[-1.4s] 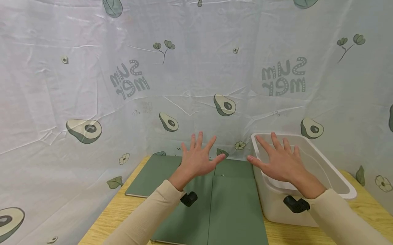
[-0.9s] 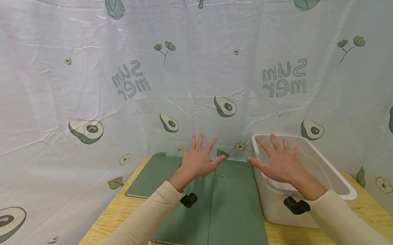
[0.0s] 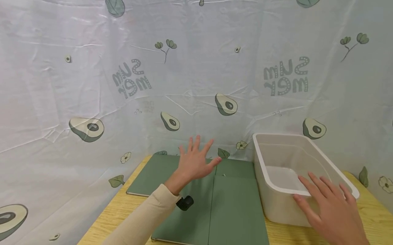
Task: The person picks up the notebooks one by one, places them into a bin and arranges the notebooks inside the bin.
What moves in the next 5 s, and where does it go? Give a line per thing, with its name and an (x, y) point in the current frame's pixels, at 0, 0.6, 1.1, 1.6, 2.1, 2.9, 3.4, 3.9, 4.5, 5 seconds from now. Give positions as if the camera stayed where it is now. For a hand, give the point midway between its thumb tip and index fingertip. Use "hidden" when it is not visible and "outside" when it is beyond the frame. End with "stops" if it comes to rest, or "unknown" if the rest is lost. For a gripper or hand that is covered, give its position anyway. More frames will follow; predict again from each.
green notebook: (190, 208) (190, 208) (190, 208) (190, 208) (190, 208) (190, 207) (189, 203) (188, 203) (188, 202) (190, 192)
right hand: (290, 185) (297, 187) stops

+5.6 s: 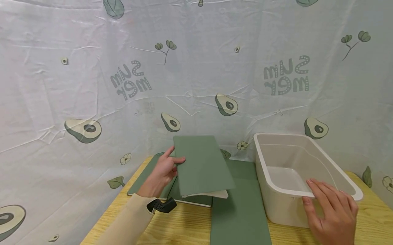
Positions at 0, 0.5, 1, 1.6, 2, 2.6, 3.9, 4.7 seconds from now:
green notebook: (201, 164) (216, 150) (231, 139) (241, 149) (246, 153) (250, 154) (289, 161) hidden
left hand: (175, 151) (188, 138) (200, 128) (213, 136) (218, 139) (223, 140) (269, 145) unknown

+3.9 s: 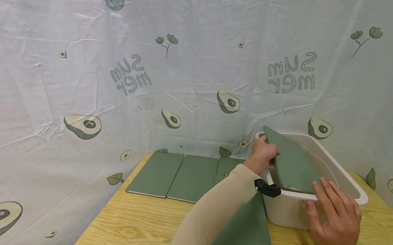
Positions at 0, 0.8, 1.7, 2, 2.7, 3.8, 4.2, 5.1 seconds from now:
green notebook: (293, 162) hidden (287, 178) stops

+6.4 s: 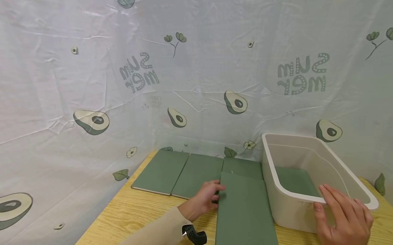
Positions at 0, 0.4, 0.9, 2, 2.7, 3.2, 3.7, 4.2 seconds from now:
green notebook: (244, 208) (244, 207) (244, 206) (241, 182) (233, 150) (240, 144) (254, 148) (268, 150)
left hand: (218, 183) (219, 188) (221, 189) (215, 160) (207, 133) (212, 127) (225, 130) (240, 131)

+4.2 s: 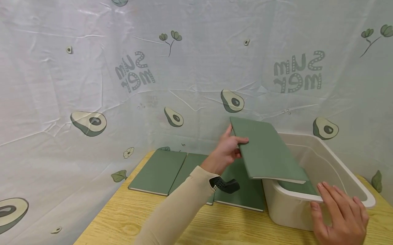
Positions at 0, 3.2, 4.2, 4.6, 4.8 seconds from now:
green notebook: (265, 149) (293, 178) stops
left hand: (237, 129) (297, 151) (219, 151) (189, 153) (177, 151)

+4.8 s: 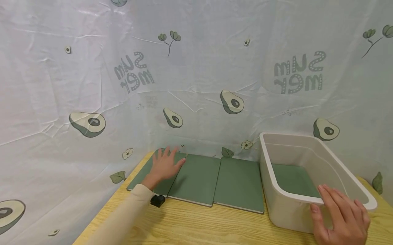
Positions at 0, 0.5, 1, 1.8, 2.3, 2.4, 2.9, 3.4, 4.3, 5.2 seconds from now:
green notebook: (157, 173) (157, 173) (157, 173) (159, 173) (159, 171) (159, 171) (158, 168) (159, 163) (184, 144) (218, 144)
left hand: (177, 152) (161, 153) (155, 166) (152, 168) (140, 162) (139, 162) (140, 161) (142, 160) (161, 140) (187, 140)

